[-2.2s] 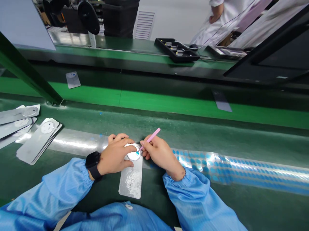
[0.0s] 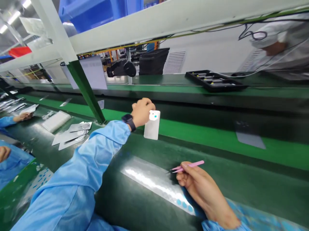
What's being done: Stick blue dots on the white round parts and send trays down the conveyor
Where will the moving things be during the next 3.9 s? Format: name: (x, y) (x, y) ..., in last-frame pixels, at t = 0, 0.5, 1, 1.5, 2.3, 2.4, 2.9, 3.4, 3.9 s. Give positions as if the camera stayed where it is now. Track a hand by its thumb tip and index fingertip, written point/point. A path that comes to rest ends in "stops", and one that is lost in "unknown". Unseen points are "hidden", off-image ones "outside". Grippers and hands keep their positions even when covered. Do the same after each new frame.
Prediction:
pink tweezers: (188, 166) (194, 166) (204, 183) (193, 186) (173, 165) (171, 164) stops
silver phone back cover: (152, 124) (128, 112) stops
silver phone back cover: (88, 145) (87, 145) (111, 162) (145, 187) (149, 197) stops
blue dot sticker: hidden hidden hidden (179, 201) (158, 179) stops
left hand: (148, 115)/(152, 113) (91, 146)/(89, 139) unknown
right hand: (179, 162)/(180, 168) (181, 163)/(181, 168) (186, 179)/(192, 185) (179, 186)/(185, 192) (162, 166)/(165, 174) (160, 164)/(162, 171) stops

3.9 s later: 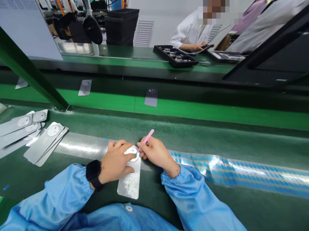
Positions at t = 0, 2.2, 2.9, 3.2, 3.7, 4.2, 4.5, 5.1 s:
pink tweezers: (146, 140) (149, 135) (149, 139) (158, 138) (171, 143) (174, 139) (172, 139) (171, 142)
silver phone back cover: (129, 173) hidden (84, 84) stops
silver phone back cover: (151, 97) (151, 97) (135, 79) (138, 109) (126, 188) (133, 182) (137, 181) (132, 179)
right hand: (138, 143)/(140, 146) (139, 137)/(144, 141) (141, 137)/(143, 138) (151, 136)/(152, 138) (158, 143)/(163, 148) (160, 139)/(165, 142) (158, 140)/(164, 144) (157, 140)/(160, 145)

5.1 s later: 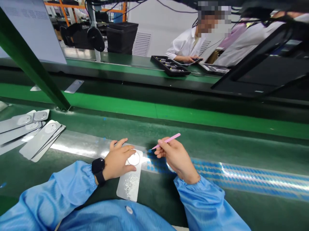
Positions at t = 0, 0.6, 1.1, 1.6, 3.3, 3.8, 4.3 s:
pink tweezers: (166, 141) (152, 147) (151, 147) (150, 148) (160, 144) (157, 144) (163, 141)
silver phone back cover: (130, 176) (131, 176) (130, 175) (130, 175) (109, 92) stops
blue dot sticker: (150, 151) (137, 158) (137, 159) (137, 158) hidden hidden hidden
left hand: (136, 170)/(136, 154) (136, 172)/(136, 156) (136, 172)/(135, 156) (135, 171)/(135, 160) (119, 87)/(121, 81) (57, 139)/(51, 131) (74, 137)/(62, 117)
right hand: (153, 140)/(156, 145) (141, 146)/(144, 153) (141, 147)/(143, 152) (141, 147)/(143, 152) (154, 142)/(153, 147) (150, 144)/(150, 147) (154, 140)/(157, 143)

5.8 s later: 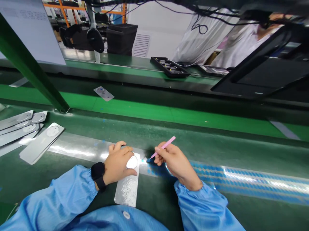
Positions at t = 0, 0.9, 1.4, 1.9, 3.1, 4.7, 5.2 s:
pink tweezers: (163, 147) (147, 149) (147, 149) (149, 149) (149, 149) (154, 146) (163, 146)
silver phone back cover: (127, 180) (127, 180) (127, 180) (127, 180) (128, 180) (118, 108) (118, 108)
blue dot sticker: (148, 160) (134, 161) (134, 161) hidden hidden hidden hidden
left hand: (136, 176)/(133, 158) (137, 177)/(133, 158) (136, 176)/(133, 162) (134, 173)/(133, 165) (129, 171)/(130, 163) (54, 137)/(49, 130) unknown
right hand: (151, 146)/(154, 152) (137, 149)/(140, 155) (138, 151)/(140, 154) (139, 148)/(141, 152) (139, 148)/(142, 153) (145, 145)/(146, 149) (152, 146)/(156, 151)

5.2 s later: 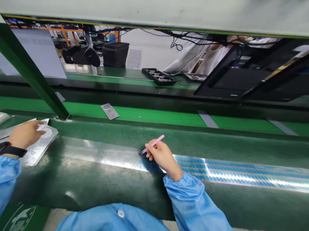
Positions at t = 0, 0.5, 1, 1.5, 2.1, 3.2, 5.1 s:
pink tweezers: (153, 144) (151, 149) (152, 148) (142, 147) (141, 147) (143, 147) (145, 142)
silver phone back cover: (52, 141) (60, 137) (125, 177) (128, 178) (128, 179) (127, 179) (114, 122)
blue dot sticker: hidden hidden (141, 161) (132, 160) (132, 161) (132, 160) (115, 114)
right hand: (144, 144)/(148, 149) (143, 151)/(145, 154) (142, 148)/(147, 154) (132, 148)/(136, 155) (134, 149)/(136, 155) (135, 147)/(138, 152) (140, 142)/(142, 147)

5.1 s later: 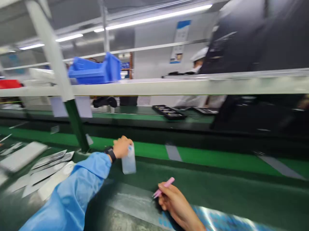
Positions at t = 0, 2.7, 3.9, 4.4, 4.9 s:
pink tweezers: (164, 187) (161, 181) (170, 192) (169, 191) (151, 186)
silver phone back cover: (128, 158) (95, 133) stops
silver phone back cover: (173, 152) (119, 209) (137, 226) (140, 226) outside
blue dot sticker: hidden hidden hidden (160, 209) (144, 206)
left hand: (133, 148)/(132, 143) (136, 194)/(137, 185) (137, 221)/(141, 204) (140, 229)/(141, 204) outside/(142, 205)
right hand: (157, 186)/(161, 194) (156, 178)/(154, 181) (160, 192)/(165, 198) (159, 191)/(166, 200) (143, 188)/(147, 194)

